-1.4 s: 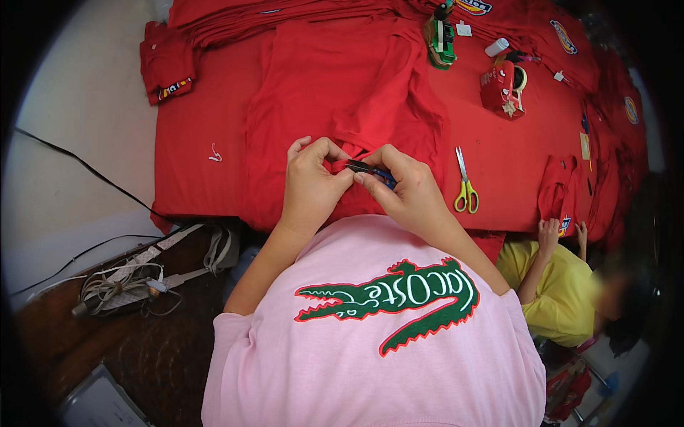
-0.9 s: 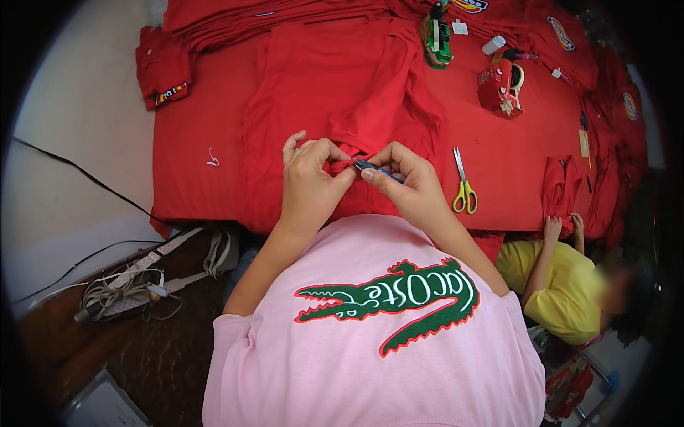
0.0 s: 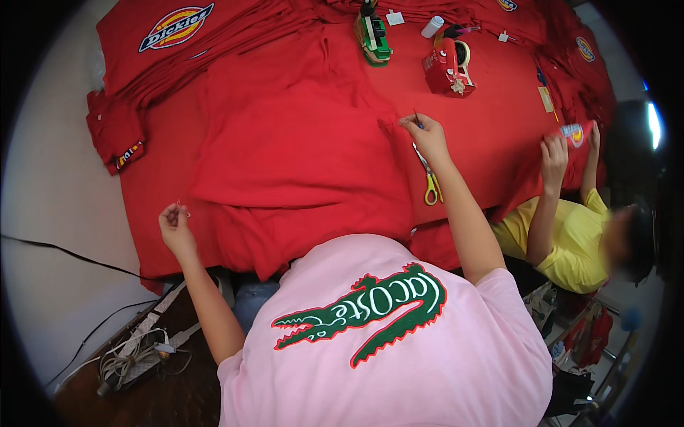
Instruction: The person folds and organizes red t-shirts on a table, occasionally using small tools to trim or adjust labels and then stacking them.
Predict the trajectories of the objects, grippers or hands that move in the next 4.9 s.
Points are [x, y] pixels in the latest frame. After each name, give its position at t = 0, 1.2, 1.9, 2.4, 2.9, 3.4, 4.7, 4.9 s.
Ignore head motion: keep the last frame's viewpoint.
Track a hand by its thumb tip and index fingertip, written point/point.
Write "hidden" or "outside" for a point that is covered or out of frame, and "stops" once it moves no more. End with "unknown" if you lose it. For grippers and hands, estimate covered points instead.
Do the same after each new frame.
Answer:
red sleeveless t-shirt with side logo: [299, 139] [293, 146] [302, 149] [298, 146] [295, 145] [291, 133] [300, 138] [298, 123]
blue thread snips: [419, 123] [374, 169] [354, 206] [364, 192] [467, 177] hidden [457, 187] [445, 147]
left hand: [186, 199]/[181, 198] [322, 193]/[323, 193] [326, 183]/[330, 190] [330, 183]/[338, 186] [217, 202]/[206, 197] [118, 90]/[120, 82] [199, 238]/[202, 232] [194, 198]/[196, 195]
right hand: [399, 121]/[401, 123] [353, 168]/[343, 163] [350, 210]/[351, 197] [349, 199]/[353, 185] [448, 181]/[448, 174] [471, 39]/[465, 31] [449, 187]/[443, 185] [435, 148]/[431, 147]

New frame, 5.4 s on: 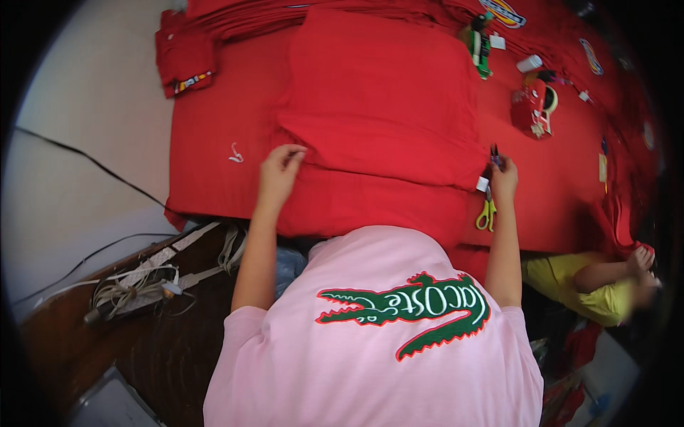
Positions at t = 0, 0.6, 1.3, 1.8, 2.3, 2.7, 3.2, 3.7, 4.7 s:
red sleeveless t-shirt with side logo: [385, 101] [380, 89] [408, 75] [421, 120] [392, 114] [390, 139] [351, 140] [299, 80] [340, 136]
left hand: [300, 153]/[302, 150] [366, 151]/[371, 156] [373, 143]/[384, 133] [307, 148]/[315, 140] [390, 161]/[416, 119] [367, 168]/[364, 137] [256, 126]/[302, 95] [74, 138]/[72, 119] unknown
right hand: [492, 159]/[497, 153] [385, 128]/[385, 127] [446, 155]/[445, 151] [585, 151]/[583, 141] [434, 138]/[444, 108] [473, 142]/[426, 135] [493, 243]/[472, 208] unknown

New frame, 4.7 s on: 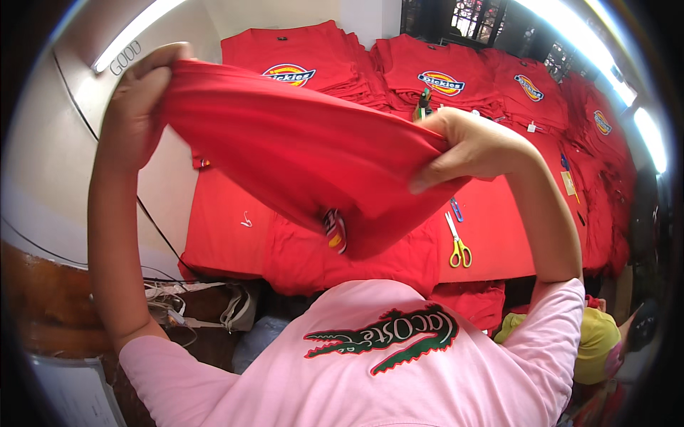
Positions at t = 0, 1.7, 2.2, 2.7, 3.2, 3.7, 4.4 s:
red sleeveless t-shirt with side logo: [315, 155] [351, 102] [375, 111] [357, 197] [357, 199] stops
right hand: [421, 184]/[411, 164] [607, 111]/[600, 86] [566, 144]/[570, 132] [443, 283]/[443, 275] [446, 258]/[451, 252] [414, 223]/[411, 210] [380, 214]/[376, 196]

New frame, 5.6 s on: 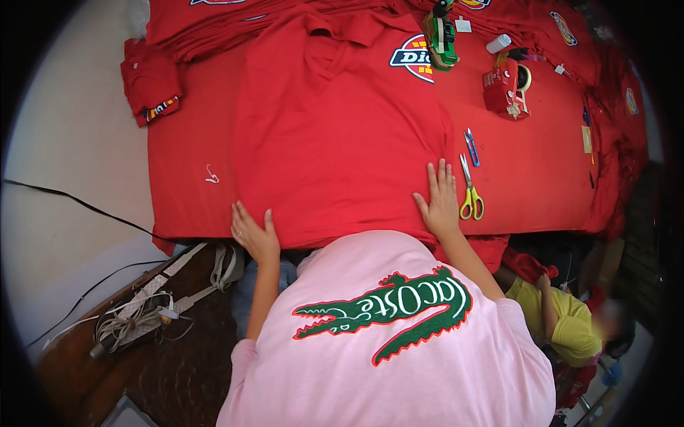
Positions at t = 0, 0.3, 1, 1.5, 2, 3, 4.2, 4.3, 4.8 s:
red sleeveless t-shirt with side logo: [344, 130] [340, 135] [542, 180] [394, 51] [343, 126] [344, 118] [350, 138] [351, 136] [359, 118]
left hand: [269, 210]/[243, 203] [251, 233]/[247, 238] [355, 236]/[368, 215] [82, 180]/[55, 185] [285, 241]/[279, 232] [328, 159]/[312, 129] [316, 229]/[308, 217] [315, 227]/[308, 216] [270, 184]/[269, 167]
right hand: [414, 192]/[429, 162] [403, 178]/[416, 146] [632, 303]/[640, 322] [645, 159]/[643, 173] [454, 201]/[450, 201] [375, 169]/[382, 140] [360, 235]/[363, 219] [353, 237]/[356, 222] [399, 175]/[400, 166]

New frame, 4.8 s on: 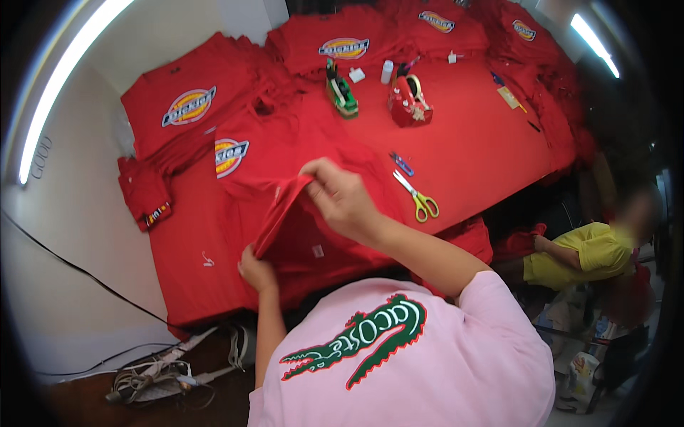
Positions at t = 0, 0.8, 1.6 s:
red sleeveless t-shirt with side logo: [294, 176] [201, 172] [217, 91]
left hand: [255, 258]/[251, 245] [23, 229]/[26, 192] [39, 243]/[37, 213]

